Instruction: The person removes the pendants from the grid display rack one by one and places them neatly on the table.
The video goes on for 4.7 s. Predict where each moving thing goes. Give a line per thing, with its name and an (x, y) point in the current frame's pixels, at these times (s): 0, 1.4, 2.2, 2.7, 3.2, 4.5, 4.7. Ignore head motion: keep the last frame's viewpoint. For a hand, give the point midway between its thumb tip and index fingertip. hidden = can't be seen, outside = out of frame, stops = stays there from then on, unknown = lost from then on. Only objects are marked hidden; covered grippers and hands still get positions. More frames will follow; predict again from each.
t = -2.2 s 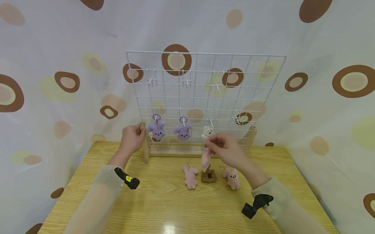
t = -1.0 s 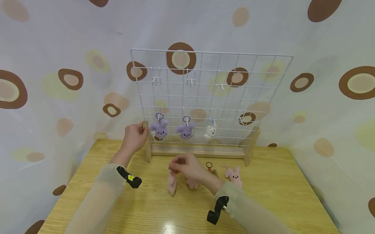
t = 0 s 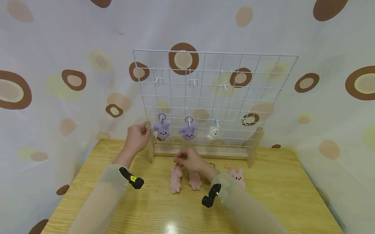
white plush bear keychain: (213, 133) (213, 133) (213, 133) (212, 133) (208, 133) (215, 145) (220, 150)
right hand: (179, 158) (209, 147) (217, 140) (219, 125) (216, 124) (223, 133) (224, 138)

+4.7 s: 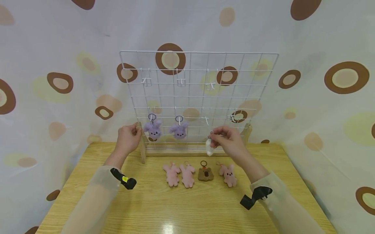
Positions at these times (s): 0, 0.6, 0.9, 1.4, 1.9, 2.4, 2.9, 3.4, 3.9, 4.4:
white plush bear keychain: (210, 147) (222, 171) (226, 184) (236, 198) (244, 208) (232, 200) (230, 198) stops
right hand: (214, 135) (225, 161) (229, 171) (239, 185) (244, 190) (235, 186) (236, 181) (233, 177) (227, 168) (221, 156)

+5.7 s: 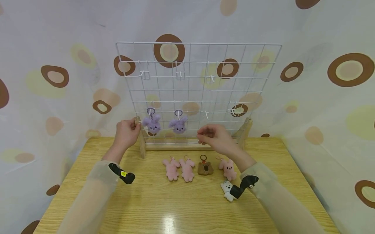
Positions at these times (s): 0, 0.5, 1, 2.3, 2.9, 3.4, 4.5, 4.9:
purple plush bunny keychain: (179, 125) (179, 125) (179, 125) (175, 129) (179, 133) (182, 138) (194, 154) (200, 161)
right hand: (201, 135) (191, 131) (187, 125) (184, 117) (186, 118) (189, 123) (201, 140) (208, 146)

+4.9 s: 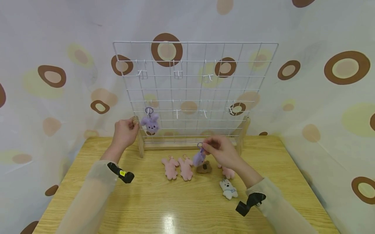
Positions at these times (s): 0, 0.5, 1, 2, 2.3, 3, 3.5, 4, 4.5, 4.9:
purple plush bunny keychain: (199, 159) (204, 167) (209, 172) (216, 187) (220, 192) (210, 198) (210, 195) (210, 191) stops
right hand: (206, 145) (212, 153) (215, 159) (222, 175) (225, 181) (213, 182) (212, 173) (211, 170) stops

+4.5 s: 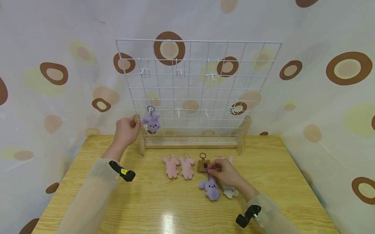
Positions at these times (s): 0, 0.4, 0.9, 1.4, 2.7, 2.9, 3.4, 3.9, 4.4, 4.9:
right hand: (212, 168) (211, 168) (211, 166) (207, 161) (186, 137) (181, 135) (170, 131) (160, 124) (160, 114) (158, 113)

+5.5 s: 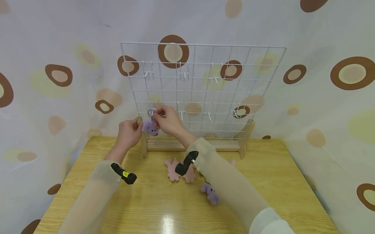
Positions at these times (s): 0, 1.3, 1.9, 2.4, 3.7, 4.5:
purple plush bunny keychain: (151, 128) (163, 151) (174, 158) (178, 166) (189, 183) (193, 206)
right hand: (160, 115) (170, 135) (179, 143) (185, 153) (197, 170) (200, 191)

